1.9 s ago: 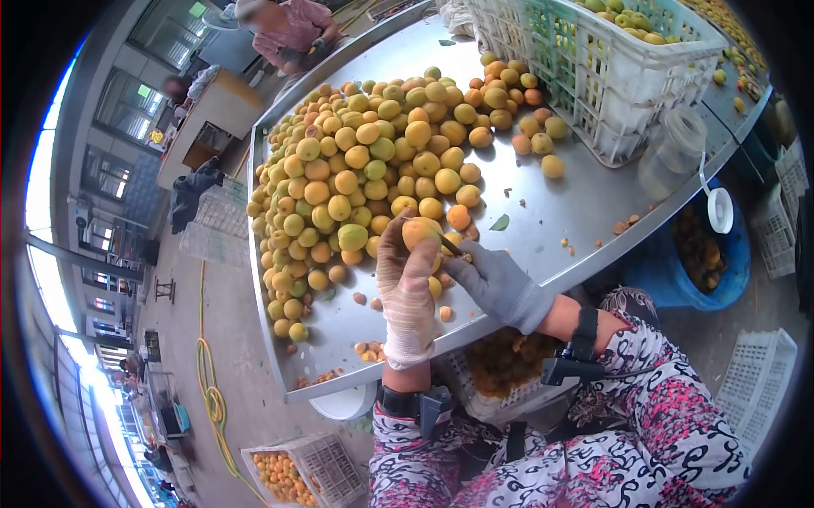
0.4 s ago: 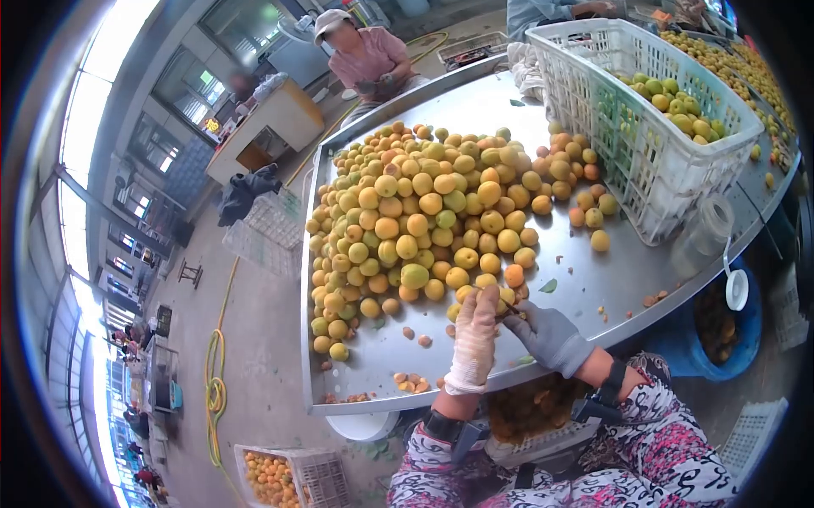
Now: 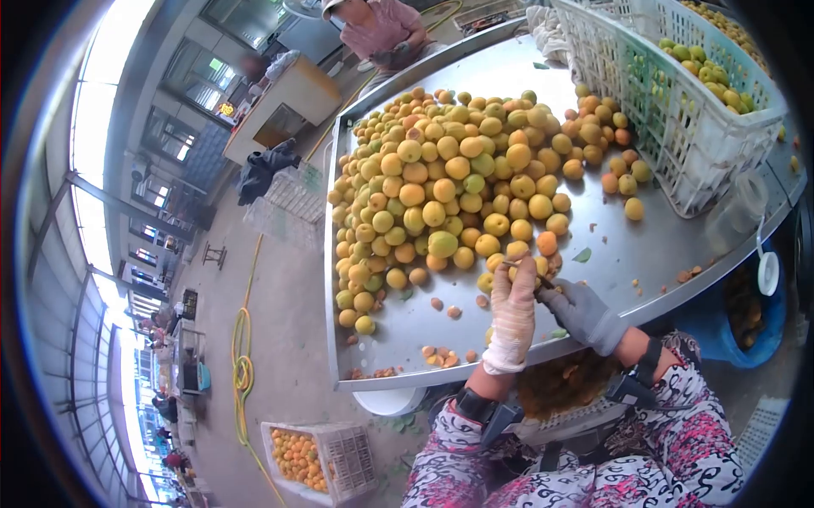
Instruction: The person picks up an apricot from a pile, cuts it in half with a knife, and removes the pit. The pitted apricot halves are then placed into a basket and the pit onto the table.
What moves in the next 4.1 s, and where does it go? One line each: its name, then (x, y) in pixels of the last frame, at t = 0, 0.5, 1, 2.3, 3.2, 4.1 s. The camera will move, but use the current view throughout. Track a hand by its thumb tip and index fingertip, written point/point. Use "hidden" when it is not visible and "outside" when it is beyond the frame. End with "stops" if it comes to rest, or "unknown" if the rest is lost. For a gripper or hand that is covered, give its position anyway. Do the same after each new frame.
curved knife with red handle: (543, 282) (544, 290) (564, 254) (572, 254) (578, 313) (635, 233)
yellow-orange apricot: (521, 273) (526, 283) (541, 282) (554, 285) (519, 284) (581, 302)
left hand: (530, 260)/(530, 254) (530, 280)/(530, 265) (552, 293)/(551, 268) (543, 276)/(549, 262) (495, 263)/(530, 260) (580, 276)/(587, 267)
right hand: (543, 293)/(545, 297) (545, 301)/(547, 303) (551, 277)/(553, 266) (564, 265)/(555, 277) (562, 337)/(562, 335) (594, 238)/(595, 255)

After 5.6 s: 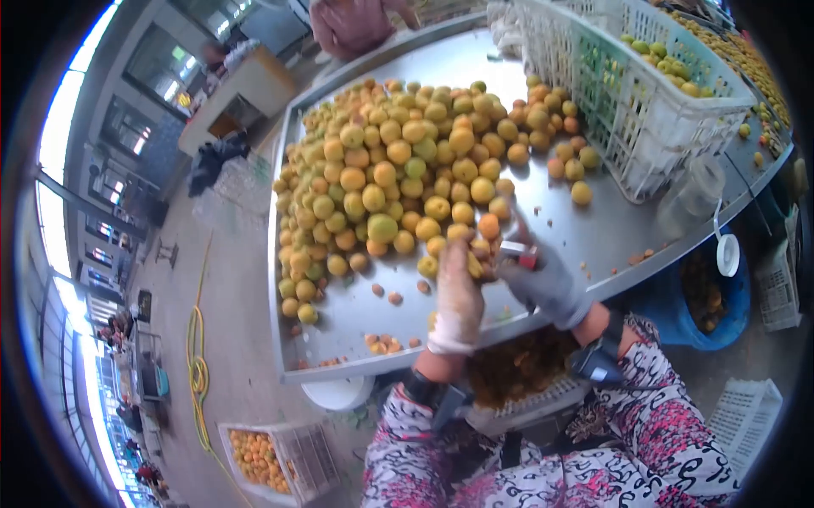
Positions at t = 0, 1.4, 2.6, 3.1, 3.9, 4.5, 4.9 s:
curved knife with red handle: (521, 241) (509, 228) (472, 274) (487, 254) (479, 248) (488, 248) (481, 266)
yellow-green apricot: (469, 264) (482, 248) (445, 257) (457, 234) (459, 235) (451, 224) (447, 242)
left hand: (472, 247)/(479, 238) (494, 261)/(474, 218) (426, 256)/(460, 231) (458, 236)/(462, 216) (460, 234)/(476, 221) (427, 222)/(457, 217) (426, 225)/(457, 225)
right hand: (496, 264)/(495, 239) (506, 241)/(497, 252) (468, 293)/(465, 275) (482, 272)/(483, 267) (478, 265)/(476, 258) (480, 266)/(488, 255) (475, 280)/(490, 266)

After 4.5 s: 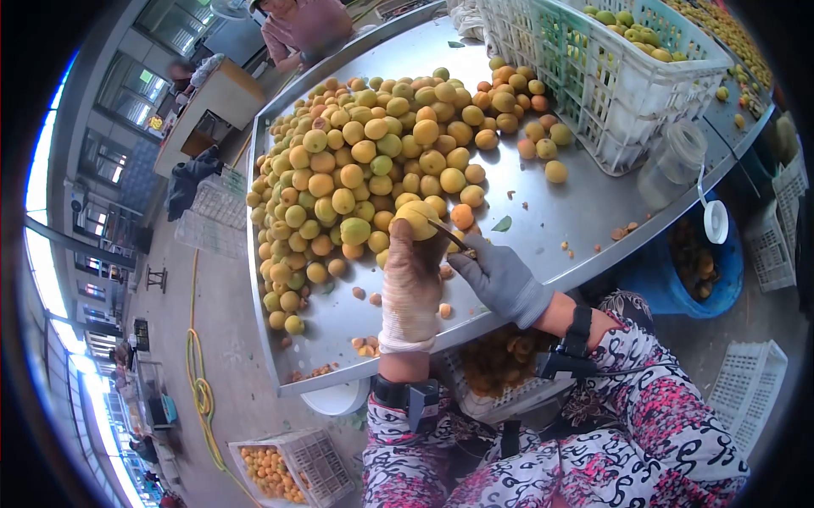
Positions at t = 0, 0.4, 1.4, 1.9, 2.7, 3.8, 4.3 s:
curved knife with red handle: (458, 241) (454, 260) (456, 255) (465, 240) (605, 151) (564, 172) (582, 166)
yellow-green apricot: (416, 221) (414, 240) (431, 247) (409, 259) hidden (498, 266) (501, 256)
left hand: (390, 222)/(422, 213) (390, 226)/(424, 220) (424, 238)/(438, 229) (403, 247)/(411, 230) (545, 317)/(555, 283) (481, 241)/(499, 241) (486, 235)/(501, 229)
right hand: (451, 261)/(460, 248) (449, 275)/(463, 259) (455, 272)/(461, 259) (461, 255)/(466, 273) (586, 146)/(580, 160) (525, 181)/(523, 185) (539, 161)/(534, 173)

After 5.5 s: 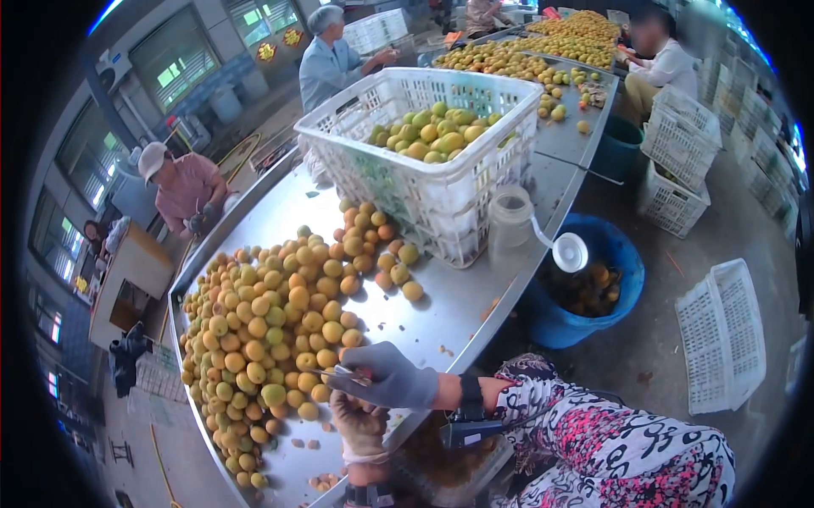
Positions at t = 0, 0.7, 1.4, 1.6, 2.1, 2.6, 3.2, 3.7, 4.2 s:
curved knife with red handle: (346, 373) (348, 400) (353, 336) (346, 348) (338, 368) (339, 369) (340, 374) (333, 382) (340, 361)
yellow apricot: hidden hidden hidden hidden (341, 395) (343, 400) (332, 401) (339, 407) (316, 402)
left hand: (346, 386)/(356, 378) (350, 395)/(333, 376) (345, 421)/(327, 402) (349, 427)/(332, 407) (355, 407)/(330, 385) (326, 406)/(324, 389) (341, 405)/(326, 381) (350, 411)/(337, 389) (326, 406)/(305, 386)
right hand: (333, 383)/(353, 378) (341, 408)/(340, 395) (352, 355)/(358, 352) (345, 367)/(349, 361) (336, 390)/(344, 391) (339, 381)/(342, 395) (338, 381)/(344, 389) (337, 394)/(348, 392) (340, 375)/(348, 362)

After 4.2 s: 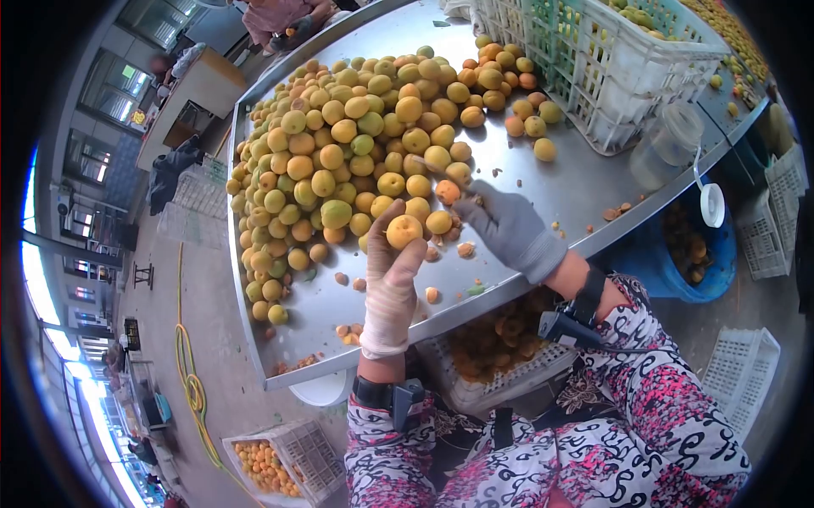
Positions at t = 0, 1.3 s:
curved knife with red handle: (460, 188) (442, 229)
yellow apricot: (404, 232) (407, 213)
left hand: (421, 242)/(398, 207) (398, 215)/(420, 195)
right hand: (458, 206)/(467, 194) (432, 245)/(443, 232)

